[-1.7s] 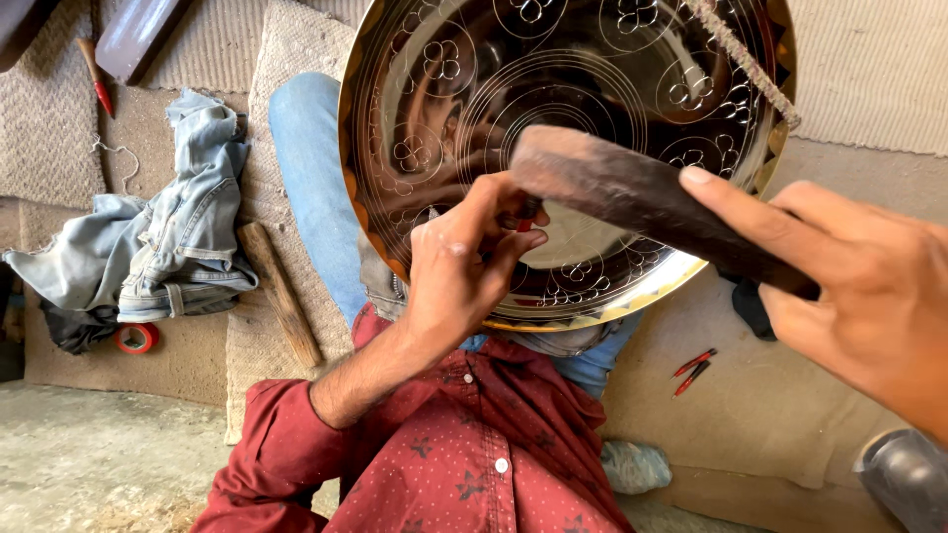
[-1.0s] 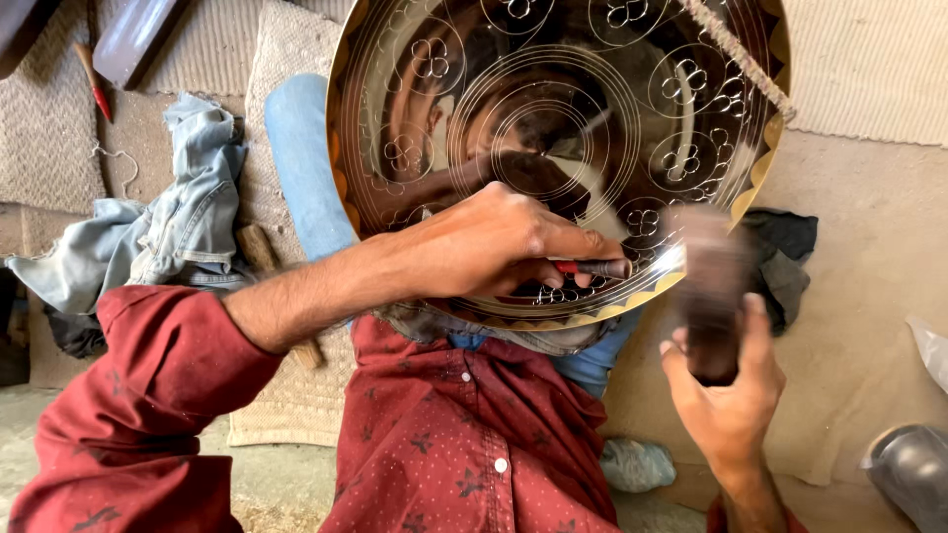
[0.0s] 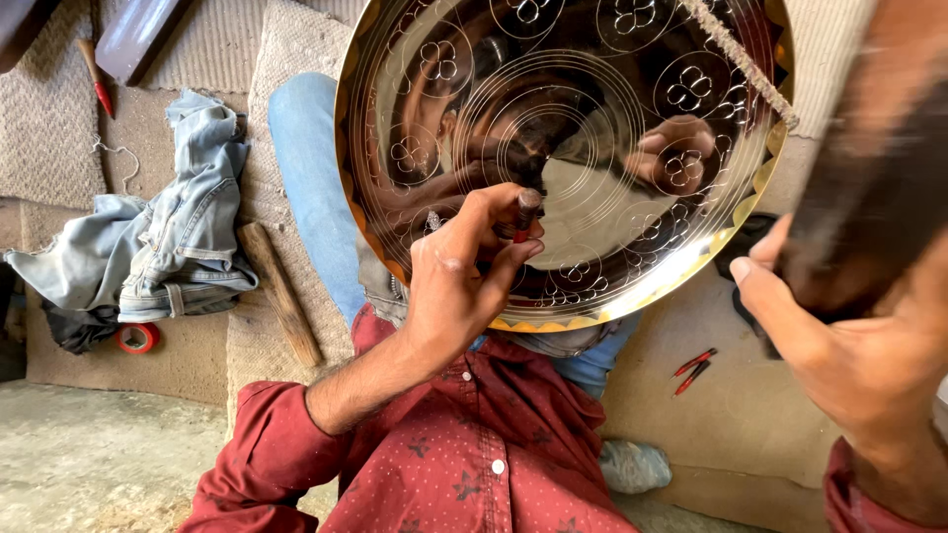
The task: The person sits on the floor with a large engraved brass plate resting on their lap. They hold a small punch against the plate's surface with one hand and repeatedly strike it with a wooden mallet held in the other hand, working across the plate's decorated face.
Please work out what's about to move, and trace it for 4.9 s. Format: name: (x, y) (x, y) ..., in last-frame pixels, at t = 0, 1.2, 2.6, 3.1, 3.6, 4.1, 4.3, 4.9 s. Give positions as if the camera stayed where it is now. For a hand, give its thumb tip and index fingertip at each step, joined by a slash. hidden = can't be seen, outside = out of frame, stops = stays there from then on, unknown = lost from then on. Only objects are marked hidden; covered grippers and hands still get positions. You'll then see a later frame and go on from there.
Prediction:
small metal punch with red band: (524, 216) (596, 305) (579, 286) (573, 279) (539, 218) (519, 211) (521, 212) (476, 223)
dark wooden mallet: (867, 170) (698, 353) (687, 352) (642, 320) (700, 221) (841, 150) (634, 192) (633, 142)
left hand: (529, 241)/(521, 190) (562, 312)/(624, 304) (538, 293)/(617, 283) (549, 284)/(612, 269) (511, 241)/(545, 196) (510, 236)/(522, 189) (508, 239)/(521, 191) (495, 240)/(473, 207)
right hand: (740, 272)/(794, 210) (653, 375)/(723, 353) (631, 370)/(705, 357) (635, 362)/(700, 323) (701, 304)/(730, 215) (726, 260)/(876, 142) (714, 266)/(737, 171) (723, 247)/(673, 123)

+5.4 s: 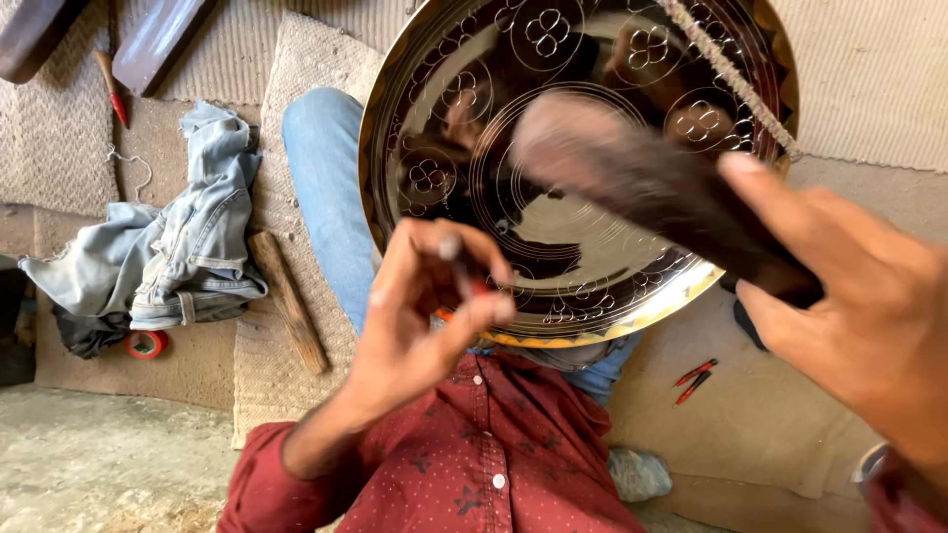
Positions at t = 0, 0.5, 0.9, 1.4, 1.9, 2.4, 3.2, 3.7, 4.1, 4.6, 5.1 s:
small metal punch with red band: (464, 268) (474, 253) (482, 241) (491, 228) (498, 230) (503, 240) (557, 283) (558, 320) (527, 238) (529, 247) (478, 248)
dark wooden mallet: (664, 195) (786, 374) (766, 374) (747, 306) (752, 257) (627, 254) (680, 314) (748, 404) (679, 332) (638, 284) (599, 232)
left hand: (494, 309)/(462, 269) outside outside (505, 264)/(496, 203) (500, 264)/(491, 200) (506, 264)/(509, 204) (528, 292)/(583, 260) (522, 332)/(597, 316) (516, 264)/(537, 216) (509, 270)/(545, 218) (485, 261)/(475, 211)
right hand: (756, 282)/(749, 173) (676, 326)/(788, 337) (655, 329)/(755, 337) (652, 354)/(721, 311) (680, 341)/(773, 267) (701, 333)/(724, 246) (636, 385)/(687, 318) (628, 404)/(736, 403) (632, 376)/(708, 338) (683, 337)/(716, 263) (695, 302)/(670, 193)

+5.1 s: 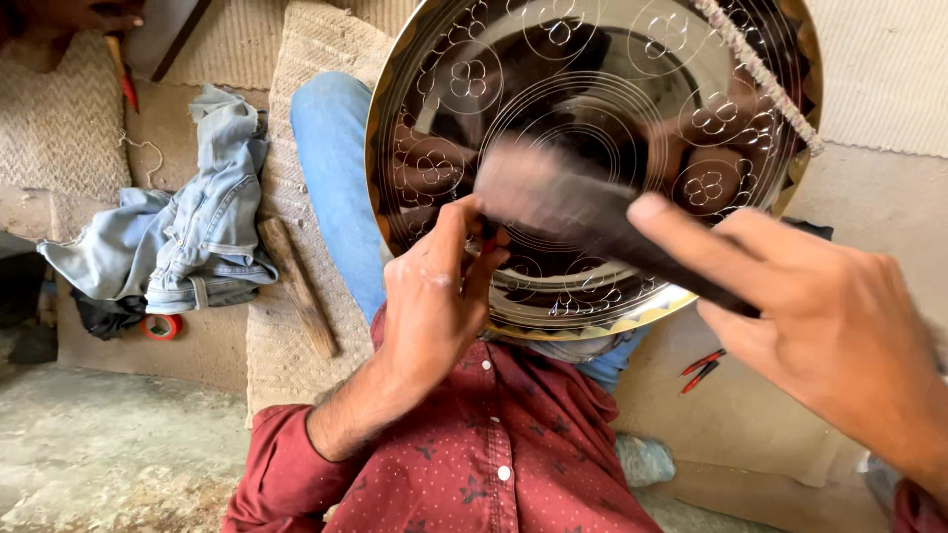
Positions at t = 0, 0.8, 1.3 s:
small metal punch with red band: (487, 237) (514, 229) (523, 234)
dark wooden mallet: (610, 222) (671, 239) (666, 220)
left hand: (494, 250)/(485, 200) (511, 262)/(515, 208) (513, 267)/(529, 208)
right hand: (705, 295)/(685, 184) (721, 318)/(721, 229) (710, 320)/(714, 215)

